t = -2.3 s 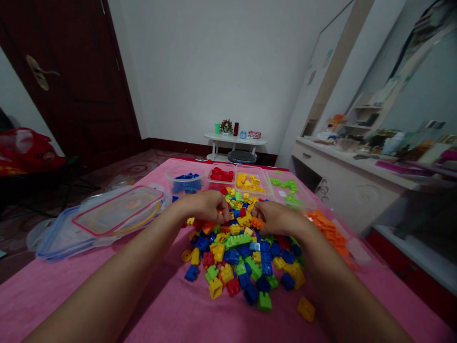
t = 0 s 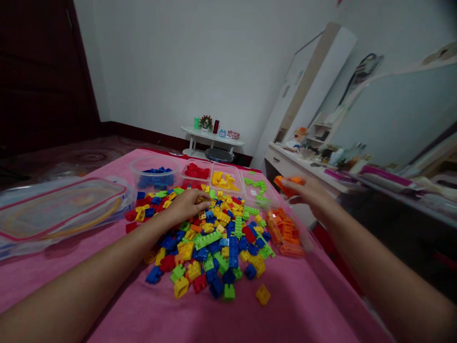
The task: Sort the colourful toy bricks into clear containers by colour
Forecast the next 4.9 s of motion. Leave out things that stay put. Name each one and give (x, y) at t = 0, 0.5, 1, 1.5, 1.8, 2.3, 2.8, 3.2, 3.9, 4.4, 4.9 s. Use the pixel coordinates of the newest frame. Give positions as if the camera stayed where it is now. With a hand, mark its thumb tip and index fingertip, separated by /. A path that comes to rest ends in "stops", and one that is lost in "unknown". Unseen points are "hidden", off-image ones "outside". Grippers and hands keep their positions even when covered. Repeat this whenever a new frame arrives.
handful of orange bricks: (288, 185) (284, 226) hidden hidden hidden hidden hidden hidden hidden hidden hidden
handful of yellow bricks: hidden hidden hidden hidden hidden hidden (214, 207) (202, 196) (212, 200) (206, 204) (221, 175)
left hand: (210, 203)/(210, 200) (210, 204)/(210, 204) (210, 205)/(209, 204) (209, 207)/(209, 206) (203, 205)/(208, 202) (218, 217)/(226, 208) (213, 210)/(218, 204) (206, 181)/(211, 189) (212, 180)/(222, 192) (212, 193)/(218, 195) (232, 161)/(229, 160)
right hand: (278, 182)/(280, 184) (288, 225)/(278, 213) (270, 227)/(265, 211) (220, 187)/(218, 185) (228, 212)/(224, 208) (227, 203)/(228, 200) (228, 197)/(226, 193) (242, 215)/(239, 212) (218, 195)/(219, 195) (250, 162)/(249, 160) (292, 151)/(289, 150)

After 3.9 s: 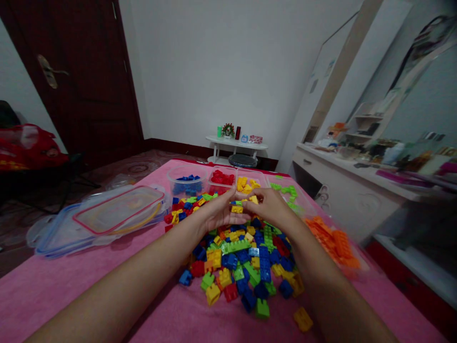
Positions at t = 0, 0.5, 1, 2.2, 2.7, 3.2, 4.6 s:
handful of yellow bricks: (239, 207) (233, 211) (246, 182) hidden hidden hidden hidden
handful of green bricks: hidden hidden hidden hidden (282, 197) (285, 190) (282, 184)
pile of mixed-colour bricks: (236, 247) (236, 247) (236, 247) (240, 251) (227, 235) (228, 231) (224, 239)
left hand: (238, 187)/(250, 199) (238, 200)/(245, 202) (257, 167)/(254, 166) (253, 235)/(246, 228) (329, 335)/(309, 281) (313, 260)/(304, 239) outside/(340, 331)
right hand: (246, 203)/(246, 202) (279, 168)/(278, 165) (330, 154)/(326, 153) unknown

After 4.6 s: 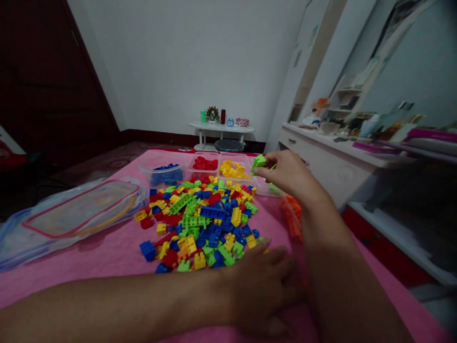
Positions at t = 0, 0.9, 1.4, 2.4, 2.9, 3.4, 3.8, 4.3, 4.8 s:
handful of green bricks: (259, 162) (239, 185) (228, 184) (244, 199) (261, 179) hidden hidden hidden hidden
pile of mixed-colour bricks: (204, 224) (190, 231) stops
left hand: (300, 340)/(310, 291) (209, 199)/(205, 203) unknown
right hand: (257, 170)/(262, 172) (241, 190)/(246, 190) (229, 192)/(237, 193) (252, 207)/(250, 200) (262, 186)/(262, 184) unknown

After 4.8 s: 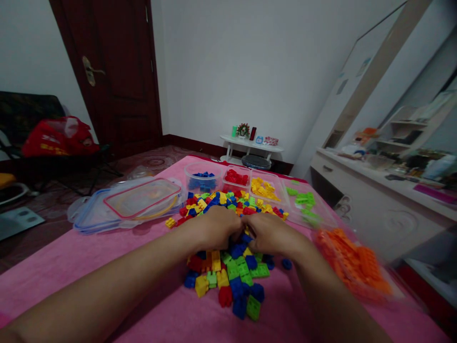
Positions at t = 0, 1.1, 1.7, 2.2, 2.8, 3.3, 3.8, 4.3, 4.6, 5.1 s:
handful of blue bricks: (239, 237) (243, 211) (212, 161) hidden hidden hidden hidden hidden hidden hidden
handful of blue bricks: hidden hidden hidden hidden (226, 185) (238, 217) (245, 203) (240, 205) (222, 156) hidden
left hand: (226, 239)/(234, 240) (242, 189)/(255, 205) (212, 155)/(218, 161) (232, 185)/(226, 185) (227, 193)/(231, 193) (233, 222)/(240, 217) (255, 204)/(257, 204) (253, 193)/(254, 197) (229, 153)/(228, 155) (230, 178)/(230, 179)
right hand: (259, 244)/(248, 236) (248, 204)/(248, 191) (262, 192)/(259, 188) (249, 212)/(244, 207) (265, 227)/(257, 226) (268, 235)/(265, 232) (268, 201)/(266, 198) (263, 190)/(260, 186) (259, 192)/(257, 191) (246, 211)/(241, 207)

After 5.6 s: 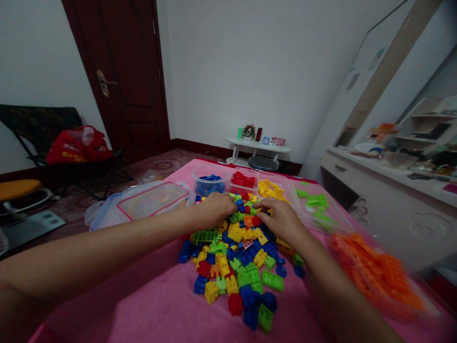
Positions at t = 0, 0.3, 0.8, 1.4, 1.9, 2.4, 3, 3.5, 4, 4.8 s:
handful of blue bricks: (239, 205) (243, 197) (246, 201) (250, 207) (261, 200) (252, 193) hidden hidden hidden hidden
handful of green bricks: hidden hidden hidden hidden hidden hidden hidden hidden (218, 220) (207, 235)
left hand: (226, 213)/(231, 217) (238, 203)/(246, 201) (244, 214)/(248, 213) (245, 213)/(251, 213) (261, 198)/(269, 200) (257, 186)/(262, 185) (228, 179)/(231, 177) (216, 222)/(219, 208) (216, 231)/(220, 212) (199, 245)/(205, 238)
right hand: (261, 212)/(254, 207) (266, 209)/(260, 205) (270, 219)/(265, 215) (268, 216)/(263, 210) (267, 199)/(267, 193) (271, 193)/(266, 194) (245, 218)/(233, 212) (236, 226)/(227, 220) (243, 231)/(243, 224) (252, 218)/(250, 217)

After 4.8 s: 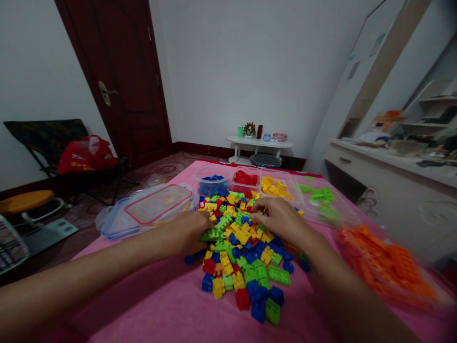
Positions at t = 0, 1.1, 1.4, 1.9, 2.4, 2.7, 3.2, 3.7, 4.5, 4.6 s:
handful of green bricks: (212, 233) (260, 190) (266, 186) (317, 192) hidden hidden hidden hidden hidden hidden
handful of green bricks: hidden hidden hidden hidden (241, 196) (238, 198) (244, 211) (252, 228) (250, 194) (256, 193)
left hand: (205, 244)/(210, 236) (269, 191)/(274, 196) (274, 187)/(277, 198) (264, 199)/(265, 198) (237, 198)/(241, 195) (233, 203)/(242, 198) (243, 205)/(243, 205) (238, 237)/(246, 225) (251, 192)/(251, 183) (255, 186)/(254, 178)
right hand: (255, 215)/(253, 214) (263, 205)/(261, 187) (265, 196)/(268, 185) (323, 185)/(326, 187) (266, 203)/(262, 198) (265, 213)/(256, 199) (264, 214)/(262, 215) (257, 233)/(253, 222) (254, 200)/(256, 201) unknown

